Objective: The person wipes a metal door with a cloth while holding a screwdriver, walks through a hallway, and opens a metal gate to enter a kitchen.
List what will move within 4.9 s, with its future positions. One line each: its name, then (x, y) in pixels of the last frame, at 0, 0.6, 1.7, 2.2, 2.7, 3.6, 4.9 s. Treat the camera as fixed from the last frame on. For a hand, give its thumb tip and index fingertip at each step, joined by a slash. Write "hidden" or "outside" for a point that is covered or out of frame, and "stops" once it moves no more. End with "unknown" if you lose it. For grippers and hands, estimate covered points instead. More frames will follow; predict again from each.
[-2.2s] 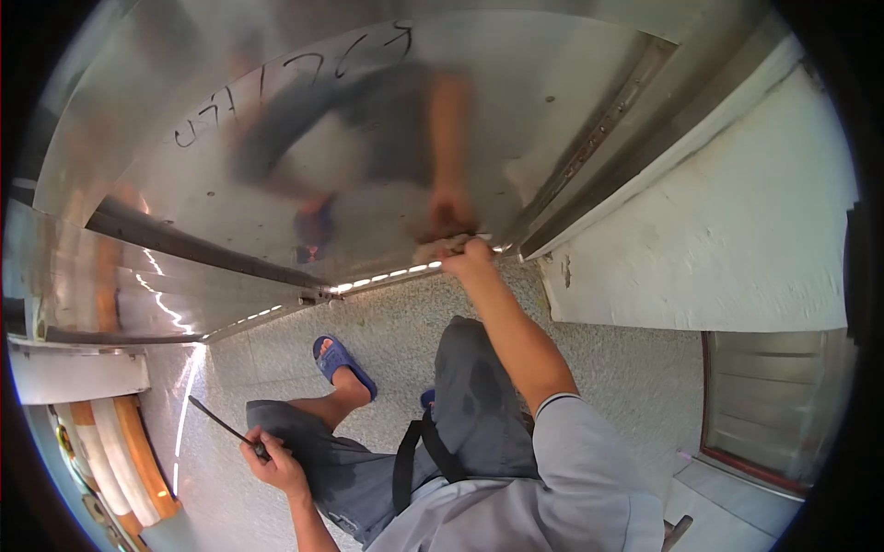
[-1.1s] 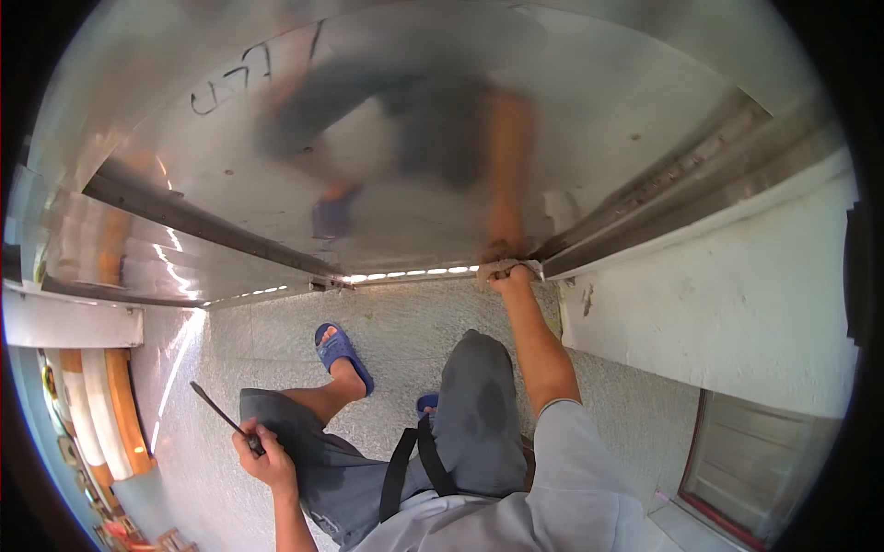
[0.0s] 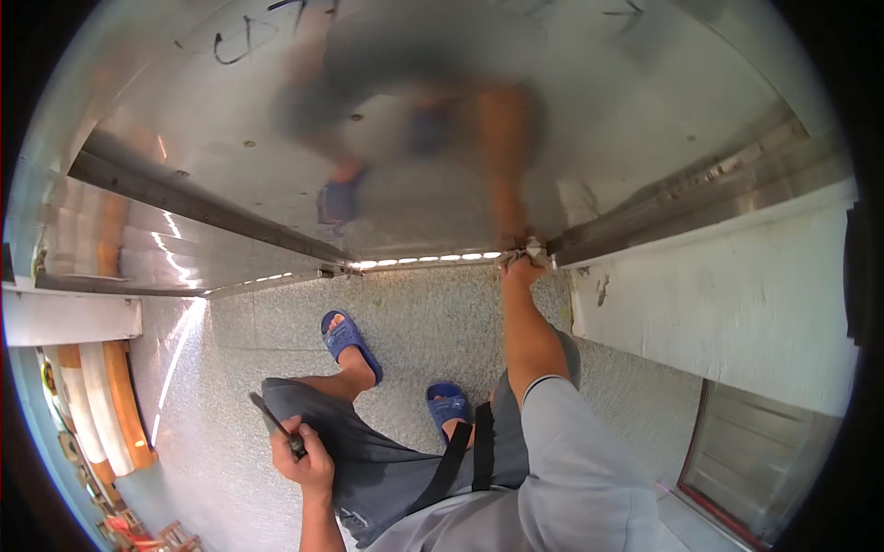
brown cleaning cloth: (524, 255) (453, 273) (475, 262) (434, 244) (415, 258) (338, 264) (424, 209)
black-handled screwdriver: (280, 426) (262, 435) (240, 451) (236, 443) (246, 443) (255, 441) (265, 444)
left hand: (296, 427)/(291, 423) (288, 434)/(284, 428) (264, 445)/(257, 439) (259, 437)/(252, 431) (258, 438)/(254, 433) (268, 437)/(261, 432) (271, 441)/(263, 438)
right hand: (525, 253)/(534, 250) (460, 266)/(473, 262) (491, 255)/(487, 250) (461, 233)/(450, 220) (434, 245)/(423, 240) (352, 240)/(333, 241) (426, 213)/(446, 182)

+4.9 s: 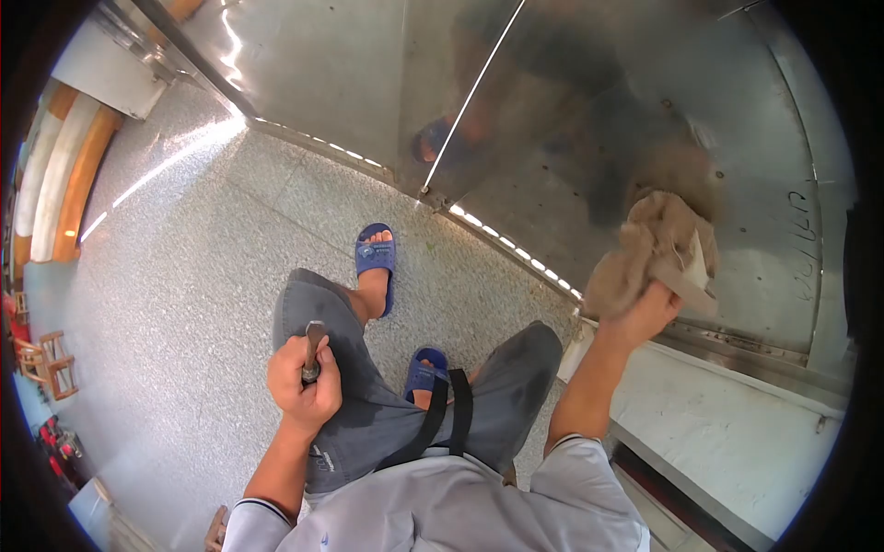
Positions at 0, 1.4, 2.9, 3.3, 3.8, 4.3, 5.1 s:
brown cleaning cloth: (655, 251) (566, 124) hidden (493, 187) hidden (463, 112) (516, 346)
black-handled screwdriver: (312, 352) (340, 327) (345, 338) (328, 332) (365, 312) (337, 311) (526, 364)
left hand: (320, 349)/(318, 344) (328, 351)/(327, 345) (340, 365)/(333, 361) (325, 358)/(320, 353) (355, 353)/(350, 347) (337, 350)/(332, 341) (512, 384)/(514, 370)
right hand: (667, 261)/(675, 248) (598, 152)/(620, 75) outside (458, 202)/(460, 194) unknown

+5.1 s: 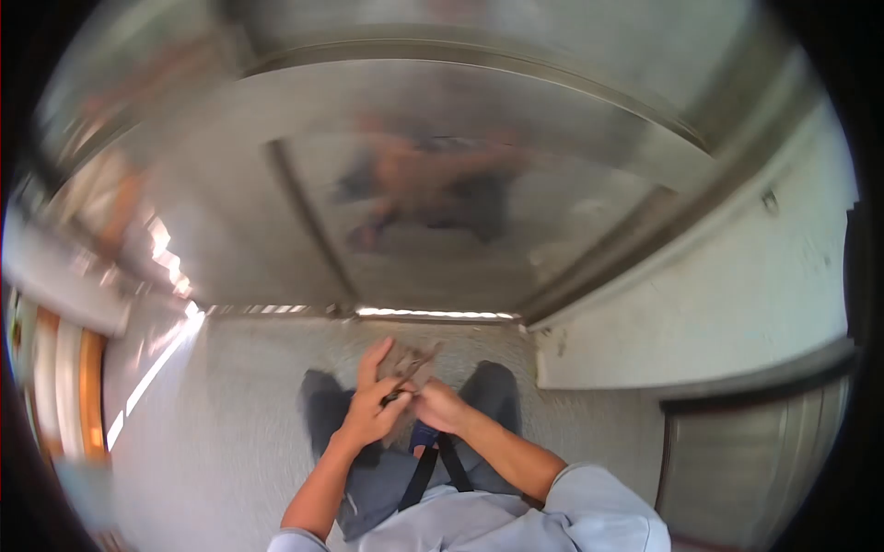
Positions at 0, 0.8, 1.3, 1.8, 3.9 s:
brown cleaning cloth: (407, 370) (495, 456) (509, 523) (387, 441) hidden
black-handled screwdriver: (409, 375) (522, 490) outside (482, 521) hidden
left hand: (406, 393)/(404, 384) (475, 464)/(484, 446) (537, 508)/(547, 496) (372, 431)/(398, 424) unknown
right hand: (413, 374)/(392, 365) (563, 520)/(548, 513) outside (459, 539)/(463, 530) unknown

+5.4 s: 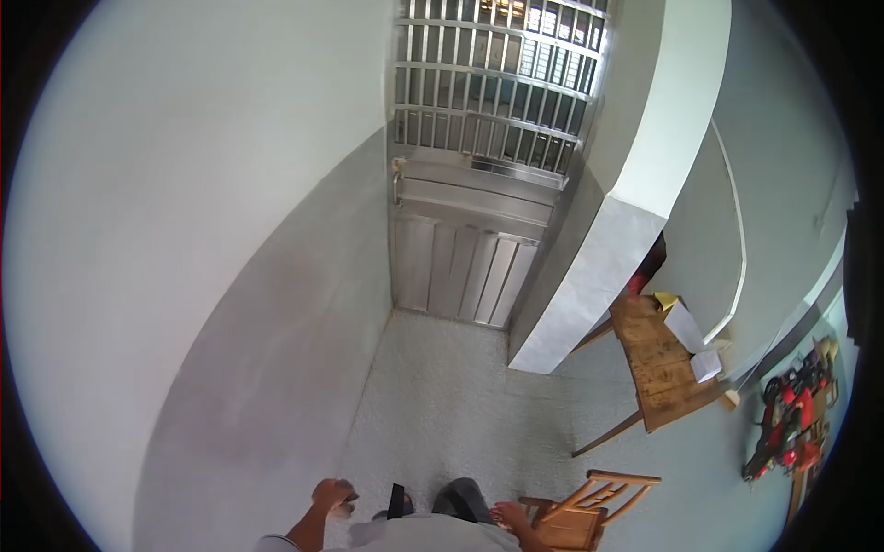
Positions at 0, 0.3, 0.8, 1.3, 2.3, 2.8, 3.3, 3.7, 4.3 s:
brown cleaning cloth: (344, 505) (362, 446) (367, 383) (373, 330) (402, 309) hidden hidden hidden (415, 346)
steel gate with bars: (479, 166) (479, 166) (479, 166) (479, 166) (462, 149) (474, 152) (460, 131) stops
left hand: (352, 494)/(342, 494) (374, 423)/(365, 424) (383, 396)/(378, 400) (374, 318)/(368, 325) (401, 305)/(401, 309) (430, 371)/(431, 378) (436, 358)/(437, 363) (400, 380)/(399, 386) (402, 343)/(402, 350)
right hand: (495, 505)/(491, 506) (495, 459)/(496, 452) (472, 282)/(468, 283) (416, 200)/(408, 205) (384, 175)/(382, 183) (382, 174)/(380, 180) (371, 160)/(363, 167) (303, 134)/(286, 142) (302, 177)/(289, 170)

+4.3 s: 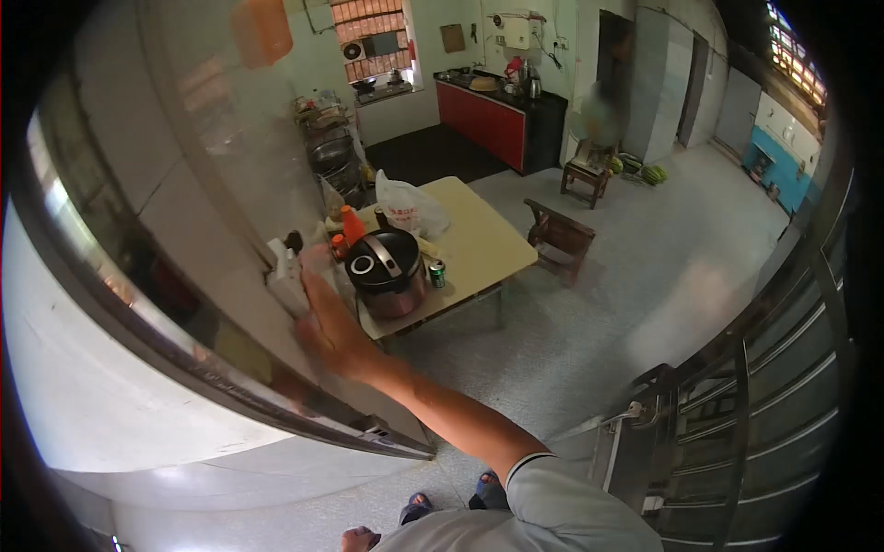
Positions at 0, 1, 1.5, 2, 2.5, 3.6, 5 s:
brown cleaning cloth: (374, 540) (452, 396) (492, 337) (501, 332) (511, 240) (450, 183) (431, 83)
small reddish-brown wooden chair: (559, 237) (559, 237) (559, 237) (549, 236) (577, 263) hidden hidden
left hand: (368, 527)/(365, 526) (469, 384)/(460, 381) (498, 319)/(491, 321) (500, 322)/(496, 330) (510, 233)/(504, 241) (442, 178)/(441, 183) (426, 81)/(427, 82)
right hand: (312, 324)/(316, 281) (613, 429)/(614, 429) (582, 289)/(579, 291) (555, 252)/(558, 250) (625, 261)/(626, 260) (474, 43)/(474, 47) (435, 82)/(433, 83)

